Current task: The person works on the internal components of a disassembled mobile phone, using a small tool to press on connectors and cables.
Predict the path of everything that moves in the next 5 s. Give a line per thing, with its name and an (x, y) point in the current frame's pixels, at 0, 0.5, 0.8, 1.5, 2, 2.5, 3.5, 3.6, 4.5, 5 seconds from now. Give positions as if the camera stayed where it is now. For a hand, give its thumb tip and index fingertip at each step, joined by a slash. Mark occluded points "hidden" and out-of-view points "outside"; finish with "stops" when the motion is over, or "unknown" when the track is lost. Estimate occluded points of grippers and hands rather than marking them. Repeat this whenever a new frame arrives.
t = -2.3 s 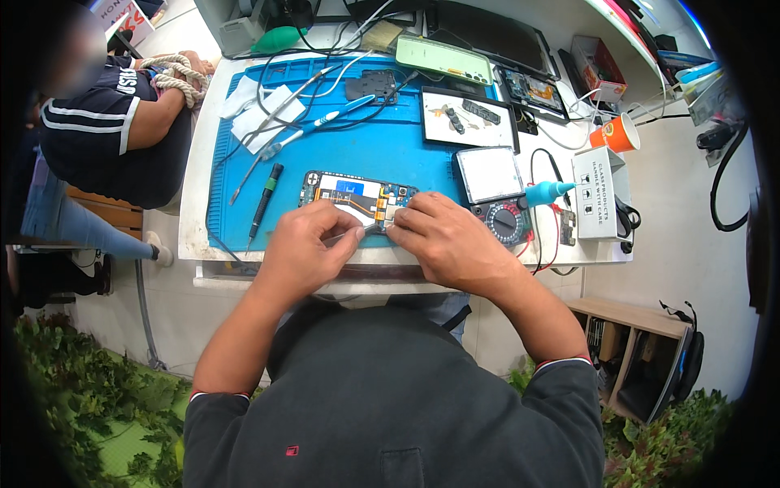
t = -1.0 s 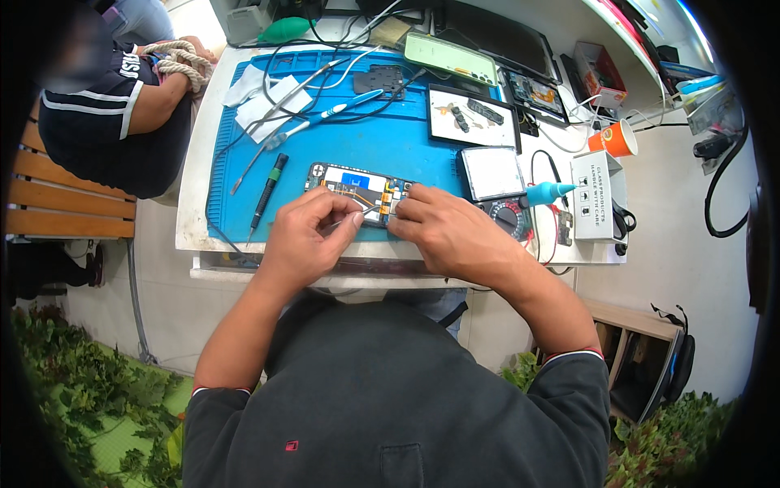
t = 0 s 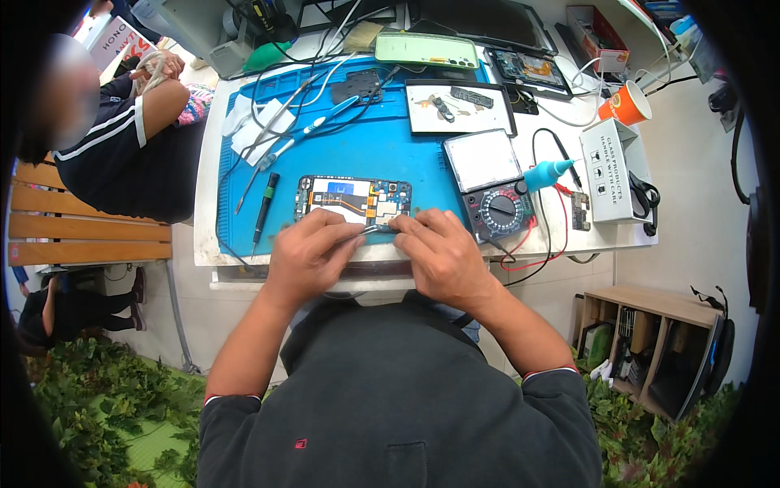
metal tweezers: (363, 232) (364, 234) (364, 232) (366, 233) (368, 231) (352, 221) (363, 246) stops
left hand: (357, 241)/(357, 226) (355, 242)/(357, 231) (355, 241)/(357, 229) (358, 240)/(360, 230) (361, 241)/(360, 231) (351, 229)/(344, 220) (360, 246)/(373, 229) (357, 246)/(373, 229) (360, 242)/(369, 231) (362, 236)/(375, 224)
right hand: (411, 248)/(404, 241) (411, 250)/(402, 241) (407, 249)/(392, 233) (408, 244)/(391, 231) (411, 245)/(392, 230) (413, 240)/(389, 229) (413, 256)/(394, 228) (412, 256)/(394, 228) (406, 254)/(392, 230) (407, 266)/(394, 230)

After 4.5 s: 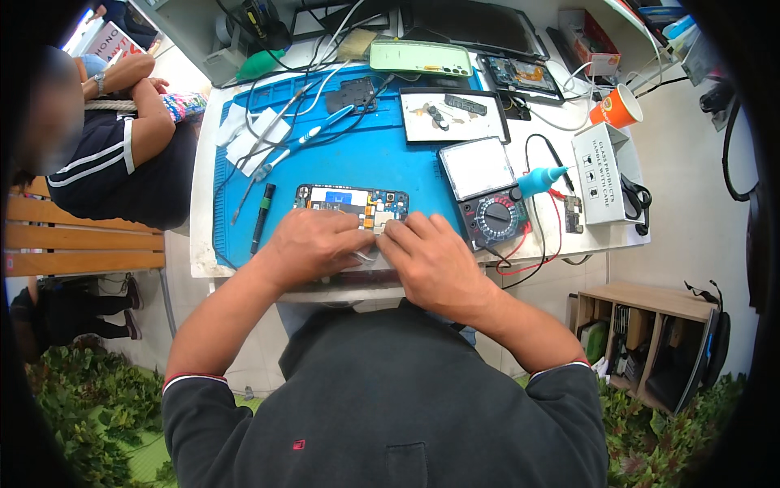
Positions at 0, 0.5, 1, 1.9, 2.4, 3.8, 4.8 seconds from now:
disassembled phone: (351, 210) (350, 209) (351, 207) (348, 211) (351, 214) (346, 208) (351, 235)
metal tweezers: (360, 255) (355, 252) (355, 248) (299, 206) (247, 191) hidden (269, 199)
left hand: (357, 251)/(366, 240) (358, 245)/(372, 232) (363, 247)/(376, 227) (331, 206)/(331, 179) (256, 192)/(261, 169) (317, 246)/(318, 173) (325, 241)/(332, 228)
right hand: (403, 262)/(388, 239) (404, 274)/(391, 239) (401, 275)/(389, 244) (399, 270)/(391, 243) (406, 304)/(401, 297) (395, 296)/(395, 289) (380, 241)/(364, 243)

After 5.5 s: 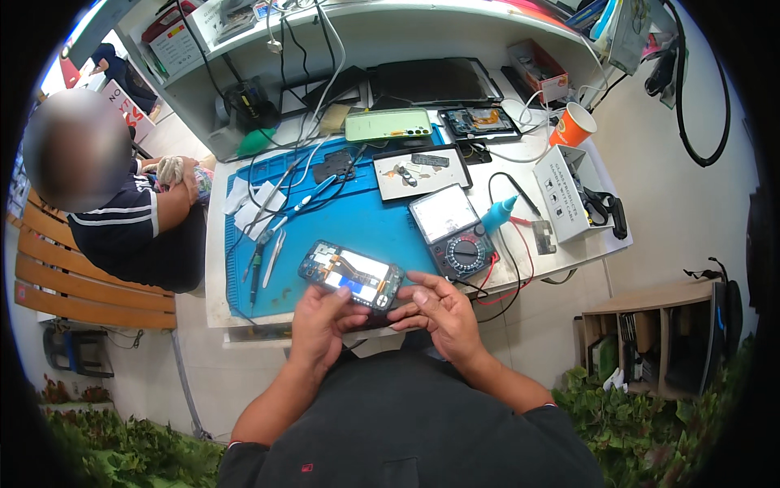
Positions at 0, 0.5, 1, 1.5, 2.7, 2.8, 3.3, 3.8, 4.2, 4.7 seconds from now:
disassembled phone: (350, 274) (341, 261) (340, 263) (340, 263) (340, 263) (340, 263) (344, 263) (357, 263) (357, 266) (342, 261)
left hand: (343, 287)/(343, 280) (344, 271)/(343, 271) (337, 281)/(341, 280) (431, 396)/(425, 342) (352, 323)/(344, 320) (357, 323)/(350, 320) (347, 277)/(347, 266) (351, 248)/(368, 239) (354, 250)/(370, 242) (363, 240)/(368, 235)
right hand: (419, 291)/(405, 276) (407, 319)/(417, 324) (393, 344)/(399, 340) (381, 392)/(364, 383) (405, 268)/(411, 266) (397, 263)/(394, 249) (391, 257)/(389, 243) (386, 261)/(389, 247) (392, 259)/(390, 245) (397, 260)/(384, 241)

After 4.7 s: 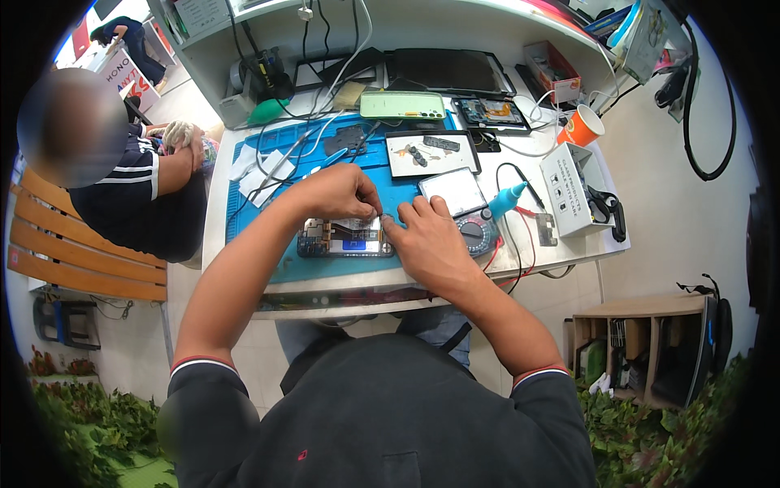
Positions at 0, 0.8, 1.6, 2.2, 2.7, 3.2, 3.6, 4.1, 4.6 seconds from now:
left hand: (368, 216)/(374, 212) (376, 212)/(375, 208) (379, 215)/(379, 212) (359, 211)/(371, 204) (365, 227)/(368, 223) (338, 193)/(354, 187) (361, 165)/(372, 156) (425, 123)/(434, 118) (441, 153)/(452, 145)
right hand: (401, 238)/(390, 219) (402, 243)/(390, 218) (402, 242)/(391, 220) (399, 239)/(395, 223) (392, 241)/(402, 231) (411, 247)/(400, 233) (388, 315)/(393, 310) (415, 306)/(418, 296) (418, 306)/(420, 294)

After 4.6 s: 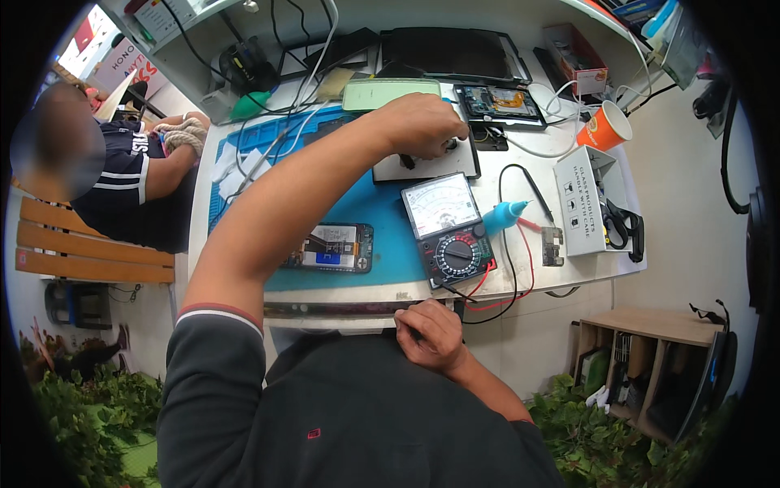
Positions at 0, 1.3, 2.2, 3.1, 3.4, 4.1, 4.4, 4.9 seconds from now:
black plastic phone speaker cover: (451, 143) hidden (304, 210) (355, 243) (358, 237) (366, 242) stops
left hand: (438, 147)/(452, 138) (324, 144)/(350, 152) (306, 207)/(308, 172) (344, 245)/(330, 241) (355, 220)/(360, 194) (363, 217)/(366, 206) (369, 221)/(370, 212) (368, 227)/(368, 214)
right hand: (399, 319)/(399, 311) (393, 266)/(382, 235) (380, 262)/(378, 236) (367, 234)/(358, 231) (370, 235)/(369, 229) (399, 281)/(384, 245) (397, 290)/(383, 254) (387, 297)/(373, 264)

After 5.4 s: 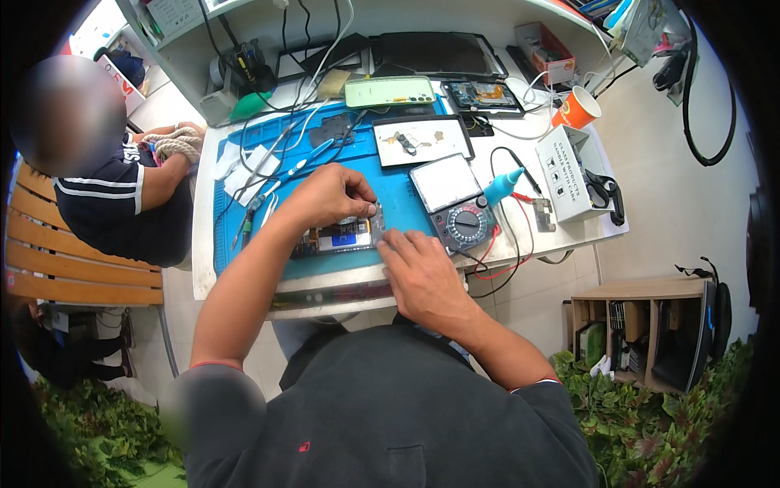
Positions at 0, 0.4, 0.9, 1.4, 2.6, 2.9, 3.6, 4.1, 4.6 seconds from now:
disassembled phone: (338, 234) (335, 233) (335, 228) (335, 229) (341, 230) (353, 232) (365, 224) (357, 227) (345, 229)
left hand: (372, 214)/(369, 203) (371, 210)/(366, 202) (370, 209)/(365, 201) (376, 211)/(372, 204) (344, 211)/(365, 205) (360, 216)/(372, 208) (370, 247)/(369, 207) (363, 253)/(366, 202) (349, 256)/(360, 200)
right hand: (392, 272)/(383, 244) (379, 273)/(382, 249) (365, 281)/(379, 253) (362, 279)/(376, 252) (375, 274)/(381, 247) (379, 283)/(381, 246) (395, 281)/(388, 242) (387, 253)/(379, 228) (393, 250)/(381, 233)

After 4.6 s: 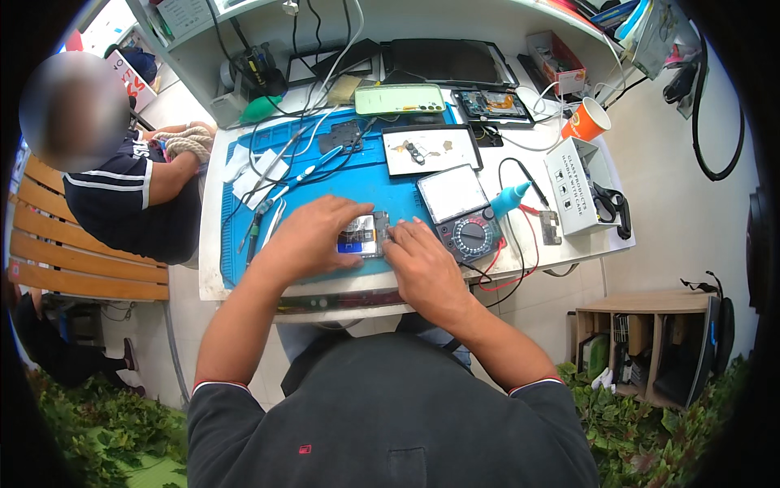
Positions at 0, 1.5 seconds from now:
disassembled phone: (351, 237) (326, 234)
black plastic phone speaker cover: (381, 232) (366, 224)
left hand: (355, 263)/(367, 207) (366, 279)/(368, 251)
right hand: (399, 258)/(387, 241) (377, 228)/(379, 224)

